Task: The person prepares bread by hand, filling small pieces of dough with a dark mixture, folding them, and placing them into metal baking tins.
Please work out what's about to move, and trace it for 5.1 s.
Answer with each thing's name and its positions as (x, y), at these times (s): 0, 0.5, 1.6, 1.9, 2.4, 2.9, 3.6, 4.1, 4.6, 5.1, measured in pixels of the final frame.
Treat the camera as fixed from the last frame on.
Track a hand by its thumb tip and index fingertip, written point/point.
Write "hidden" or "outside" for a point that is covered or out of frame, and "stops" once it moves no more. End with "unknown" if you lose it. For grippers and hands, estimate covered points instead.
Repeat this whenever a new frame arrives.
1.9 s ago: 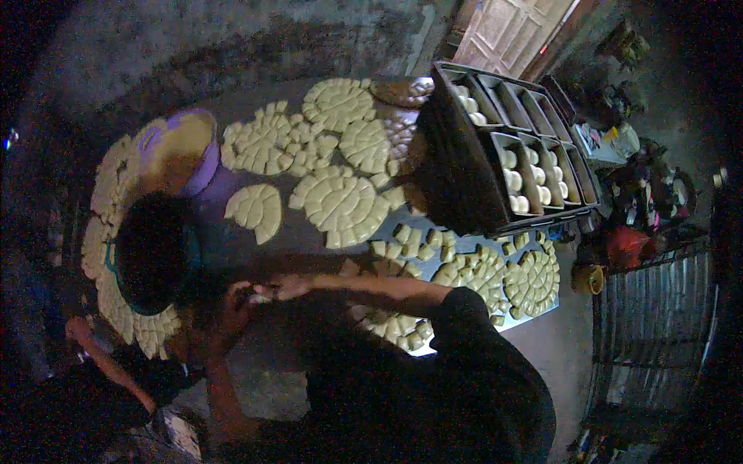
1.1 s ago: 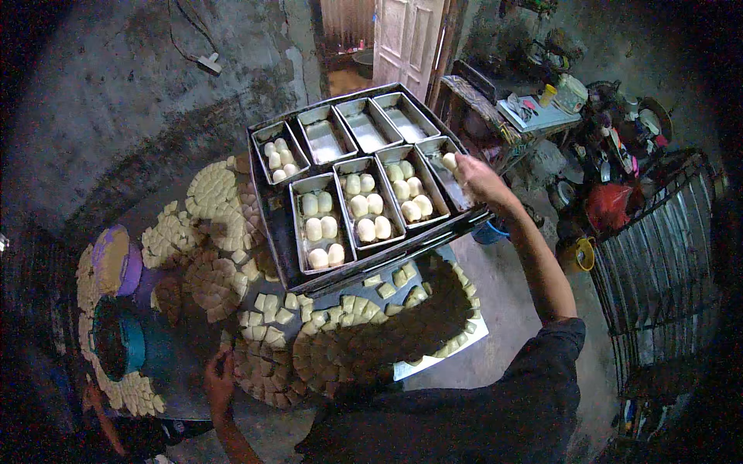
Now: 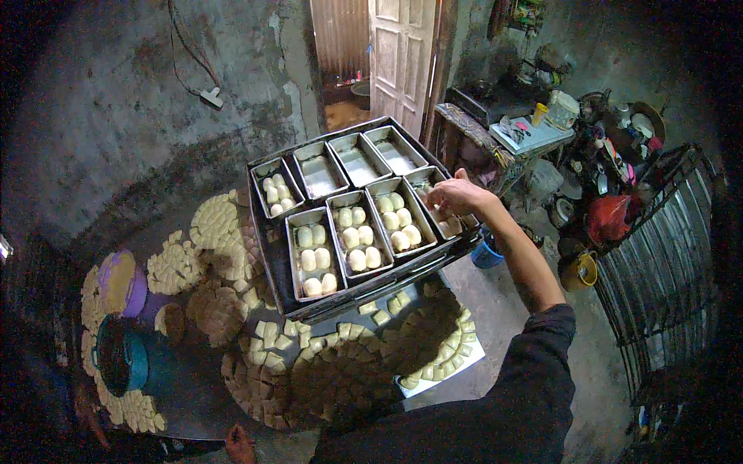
small dough piece with dark filling: hidden hidden hidden hidden (182, 406) (160, 395) (137, 413) (126, 404) (115, 396) (127, 411)
left hand: (239, 431)/(235, 426) (241, 423)/(237, 421) (215, 429)/(207, 422) (171, 421)/(160, 414) (186, 413)/(183, 404) (167, 402)/(165, 392) (139, 398)/(141, 390) (143, 414)/(148, 408) (123, 410)/(129, 400) (139, 421)/(136, 401)
right hand: (442, 207)/(429, 204) (457, 221)/(446, 222) (225, 409)/(219, 407) (173, 393)/(169, 389) (189, 403)/(184, 394) (168, 398)/(167, 387) (108, 408)/(112, 387) (140, 375)/(140, 370) (110, 386)/(111, 373) (142, 417)/(131, 408)

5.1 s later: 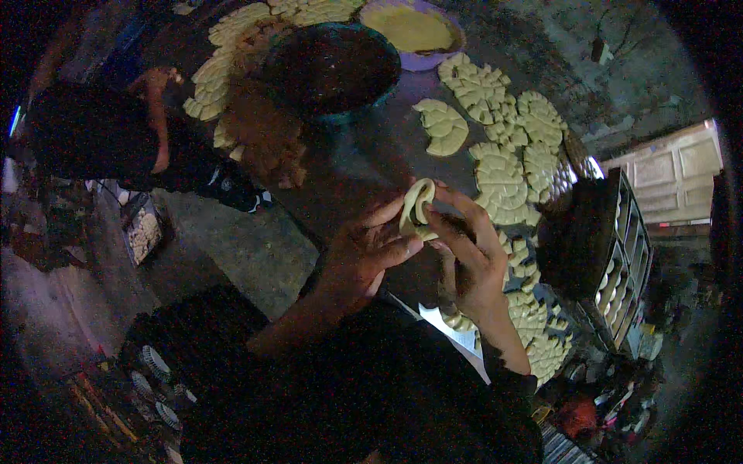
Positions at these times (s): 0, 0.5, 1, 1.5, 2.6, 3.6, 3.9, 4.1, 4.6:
small dough piece with dark filling: (418, 209) (453, 304) (414, 253) (364, 190) hidden hidden (368, 186) stops
small dough piece with dark filling: hidden hidden hidden hidden (363, 199) (311, 139) (291, 158) (282, 167) (321, 117)
left hand: (410, 234)/(417, 195) (452, 280)/(462, 269) (415, 237)/(427, 227) (355, 175)/(369, 173) (333, 221)/(328, 204) (346, 185)/(341, 168) (320, 174)/(323, 169) (287, 162)/(294, 161) (279, 120)/(316, 116)
right hand: (429, 238)/(429, 210) (473, 321)/(472, 311) (418, 276)/(429, 247) (352, 185)/(363, 158) (368, 211)/(371, 187) (317, 135)/(316, 121) (307, 103)/(313, 109) (324, 109)/(326, 113) (338, 109)/(341, 88)

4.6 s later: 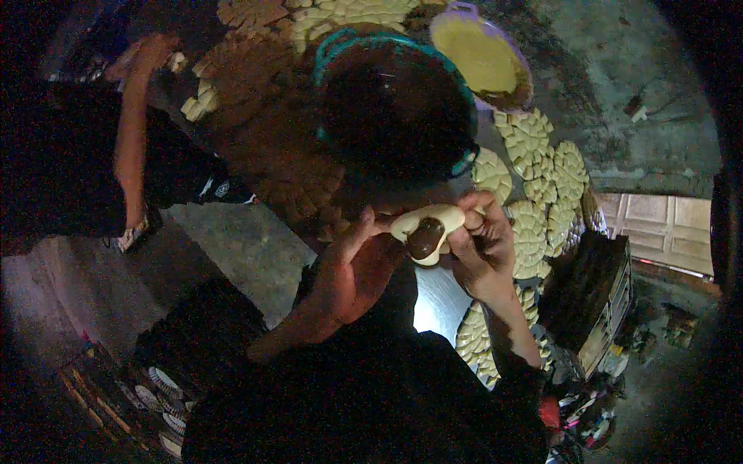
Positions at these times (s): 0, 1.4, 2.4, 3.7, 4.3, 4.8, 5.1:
small dough piece with dark filling: (425, 232) (500, 380) (411, 247) hidden hidden hidden hidden
small dough piece with yellow filling: hidden hidden hidden (406, 298) (496, 300) (494, 277) (492, 264)
left hand: (367, 218)/(408, 213) (507, 374)/(516, 364) (365, 263)/(366, 251) (385, 337)/(382, 323) (467, 371)/(498, 339) (374, 112)/(363, 114) (348, 109)/(344, 108)
right hand: (450, 233)/(452, 198) (506, 406)/(533, 388) (414, 243)/(412, 232) (411, 303)/(409, 288) (475, 314)/(497, 274) (501, 112)/(502, 98) (477, 75)/(479, 79)

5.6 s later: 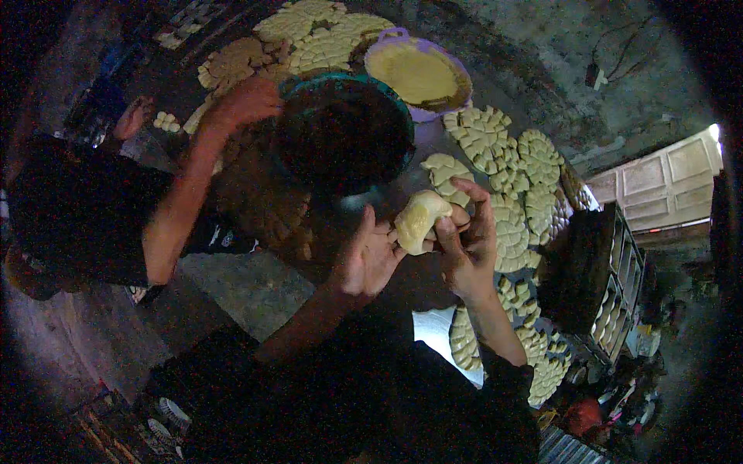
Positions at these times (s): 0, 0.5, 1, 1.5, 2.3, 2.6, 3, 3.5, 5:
small dough piece with yellow filling: (420, 220) (470, 340) (448, 407) (401, 369) (395, 266) stops
small dough piece with yellow filling: hidden hidden hidden hidden hidden hidden (318, 280) (476, 349) hidden
left hand: (362, 207)/(413, 206) (456, 344)/(466, 309) (437, 368)/(444, 359) (402, 340)/(410, 327) (367, 288)/(367, 284) (339, 304)/(331, 293) (302, 304)/(297, 299) (454, 352)/(454, 321) (393, 189)/(402, 183)
right hand: (434, 222)/(435, 197) (468, 347)/(475, 336) (455, 404)/(456, 403) (411, 380)/(409, 359) (405, 275)/(410, 267) (376, 270)/(378, 256) (319, 284)/(323, 268) (461, 341)/(473, 330) (434, 96)/(424, 98)

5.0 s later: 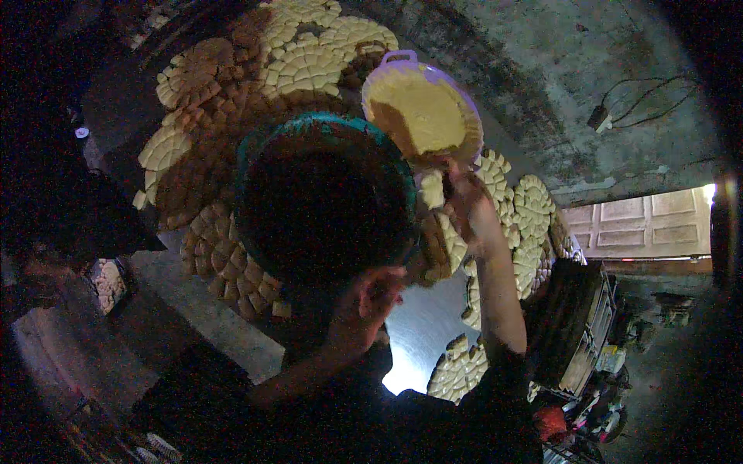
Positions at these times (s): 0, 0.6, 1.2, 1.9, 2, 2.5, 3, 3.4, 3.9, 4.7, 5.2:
small dough piece with yellow filling: hidden (476, 388) outside (426, 447) (420, 434) (408, 391) (397, 352) (389, 324) stops
small dough piece with yellow filling: hidden hidden hidden hidden hidden hidden hidden (302, 352) (440, 429) (395, 368) (352, 301)
left hand: (392, 290)/(401, 277) (451, 394)/(467, 369) (453, 451)/(458, 442) (415, 430)/(422, 418) (409, 422)/(416, 412) (367, 338)/(372, 336) (340, 354)/(337, 348) (297, 372)/(293, 361) (437, 450)/(439, 432) (377, 338)/(393, 329) (390, 309)/(409, 300)
right hand: (453, 169)/(437, 163) (470, 393)/(483, 380) outside (424, 451)/(431, 446) (415, 435)/(424, 429) (402, 334)/(406, 323) (354, 313)/(354, 298) (308, 347)/(304, 331) (428, 422)/(439, 410) (449, 197)/(445, 188) (439, 146)/(433, 147)

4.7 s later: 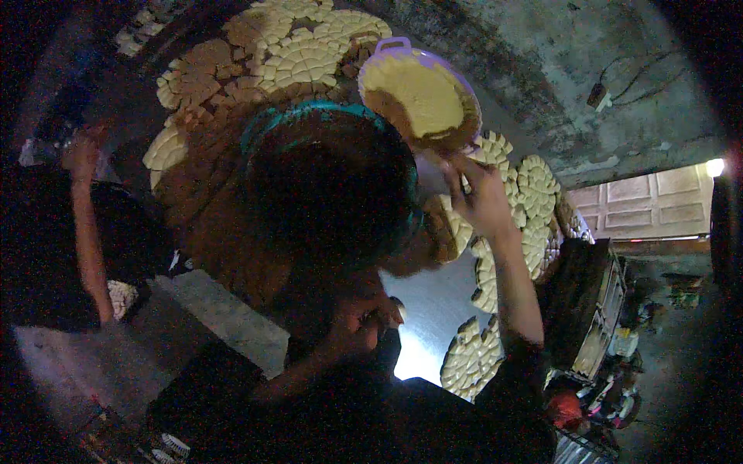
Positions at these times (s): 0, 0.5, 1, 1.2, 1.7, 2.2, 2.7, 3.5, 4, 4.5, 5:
small dough piece with yellow filling: (404, 345) (356, 274) (439, 332) (460, 375) (468, 459) outside (430, 404) (405, 325) (403, 324) (403, 324) hidden
small plain dough piece: hidden hidden hidden hidden hidden hidden hidden hidden hidden (480, 311) (442, 434)
left hand: (385, 318)/(400, 308) (396, 284)/(414, 274) (378, 320)/(428, 300) (442, 378)/(453, 336) (459, 433)/(465, 420) (465, 451)/(475, 443) (417, 392)/(423, 381) (346, 330)/(344, 336) (326, 352)/(321, 344) (378, 385)/(375, 374) (459, 441)/(479, 432)
right hand: (448, 171)/(443, 164) (436, 126)/(431, 129) (466, 318)/(475, 285) (462, 372)/(475, 356) (469, 452)/(468, 453) (476, 462)/(489, 458) (409, 413)/(432, 392) (415, 332)/(417, 319) (477, 215)/(484, 205) (477, 315)/(482, 307) (447, 425)/(473, 374)

